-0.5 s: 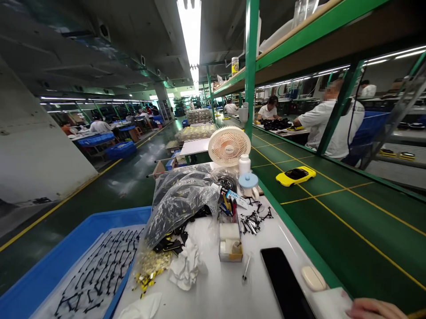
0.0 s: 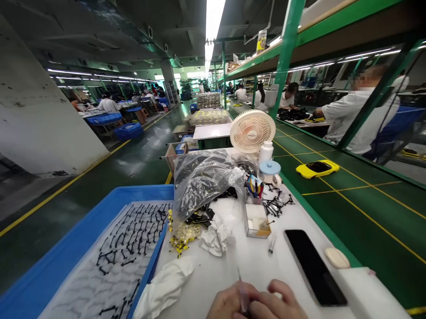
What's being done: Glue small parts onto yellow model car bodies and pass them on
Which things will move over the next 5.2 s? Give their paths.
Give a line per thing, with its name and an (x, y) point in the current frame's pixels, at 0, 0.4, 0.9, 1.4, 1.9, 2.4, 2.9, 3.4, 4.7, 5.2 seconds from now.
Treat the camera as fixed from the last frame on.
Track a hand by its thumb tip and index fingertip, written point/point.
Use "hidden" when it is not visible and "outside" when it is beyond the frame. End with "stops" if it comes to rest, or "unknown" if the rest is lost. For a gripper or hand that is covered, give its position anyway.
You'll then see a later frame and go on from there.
clear plastic syringe: hidden hidden (203, 253) (248, 257) (228, 253) (237, 240) (253, 241) (262, 240) (292, 254) (299, 239)
yellow-handled pliers: hidden hidden hidden hidden hidden (290, 182) (298, 242) (321, 244) (346, 254) (408, 301)
pink syringe needle tip: hidden hidden (175, 236) (252, 235) (232, 226) (241, 217) (273, 222) (287, 226) (317, 241) (325, 242)

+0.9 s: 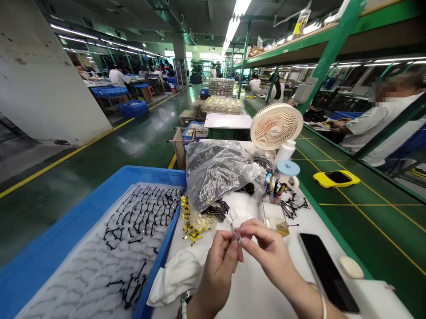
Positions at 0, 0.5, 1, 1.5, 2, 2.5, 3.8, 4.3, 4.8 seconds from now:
clear plastic syringe: (238, 248) (288, 260) (261, 251) (275, 241) (292, 244) (300, 244) (330, 263) (342, 249) (326, 233)
yellow-handled pliers: hidden hidden hidden (404, 194) (371, 259) (418, 270) outside outside (424, 306)
pink syringe needle tip: (234, 232) (330, 246) (291, 229) (313, 224) (351, 234) (358, 239) (385, 260) (397, 263) (410, 267)
left hand: (236, 239)/(239, 244) (291, 245)/(285, 256) (266, 233)/(260, 244) (283, 232)/(273, 241) (303, 241)/(296, 242) (302, 247)/(310, 237) (364, 283)/(330, 265) (353, 244)/(348, 252) (327, 227)/(331, 235)
right hand: (240, 243)/(235, 238) (300, 240)/(288, 234) (263, 186)/(264, 180) (345, 216)/(357, 193) (334, 291)/(321, 250) (351, 300)/(331, 255) (360, 292)/(348, 271) outside (386, 318)/(349, 305)

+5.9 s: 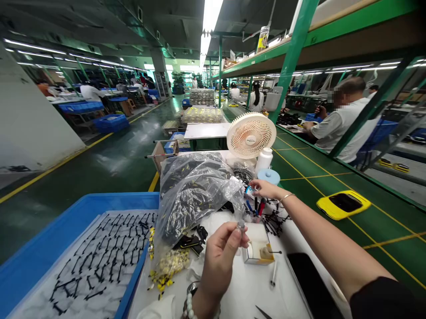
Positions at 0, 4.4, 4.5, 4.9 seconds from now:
clear plastic syringe: (240, 232) hidden outside outside
white and blue glue tube: (246, 189) outside outside outside
left hand: (239, 229)/(247, 232) outside outside outside

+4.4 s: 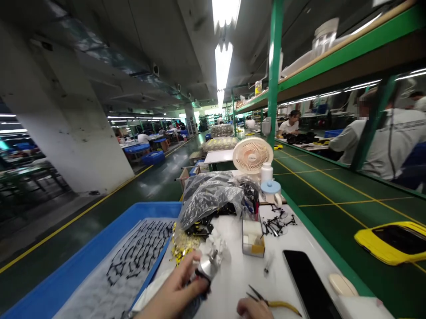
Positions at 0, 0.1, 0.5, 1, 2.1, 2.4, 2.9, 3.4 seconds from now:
clear plastic syringe: hidden outside (267, 309) (293, 317) outside outside outside outside
white and blue glue tube: (200, 279) (184, 282) (187, 281) (215, 278) (221, 280) (222, 279) (217, 288) (222, 274)
left hand: (210, 279)/(209, 272) (198, 272)/(197, 272) (212, 288)/(208, 280) (237, 295)/(235, 278) (243, 312)/(245, 286) (245, 315)/(247, 286) outside/(247, 302) (250, 317)/(252, 293)

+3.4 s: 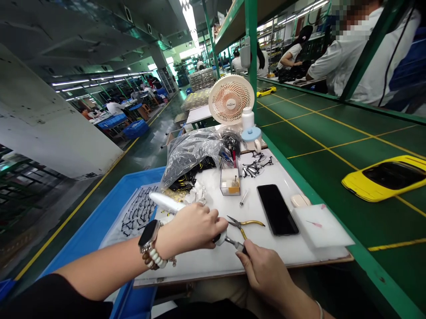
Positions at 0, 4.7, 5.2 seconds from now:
clear plastic syringe: (244, 251) (181, 198) (184, 201)
white and blue glue tube: (190, 217) (160, 143) (166, 142)
left hand: (215, 239)/(216, 225) (168, 158)/(177, 159) (172, 158)/(181, 161)

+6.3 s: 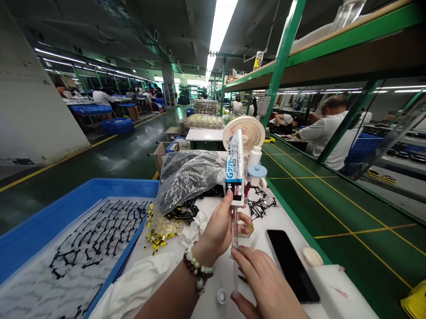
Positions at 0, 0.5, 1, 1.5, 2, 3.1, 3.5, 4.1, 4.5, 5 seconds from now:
clear plastic syringe: (235, 244) (236, 246) (233, 245) (234, 248) (257, 242) outside outside (256, 280) (246, 282) (247, 282)
white and blue glue tube: (235, 168) (236, 168) (224, 166) (214, 166) (247, 171) (231, 202) (233, 204) (204, 182) (218, 172) (217, 170)
left hand: (228, 190)/(245, 203) (230, 191)/(246, 205) (218, 189)/(233, 208) (213, 188)/(231, 197) (246, 203)/(258, 207) (266, 224)/(263, 226) (268, 225)/(264, 228) (220, 213)/(229, 200) (228, 215)/(243, 234) (224, 213)/(244, 218)
right hand: (246, 285)/(231, 254) (240, 285)/(229, 259) (233, 277)/(240, 289) (242, 284)/(243, 317) (257, 249)/(247, 249) unknown

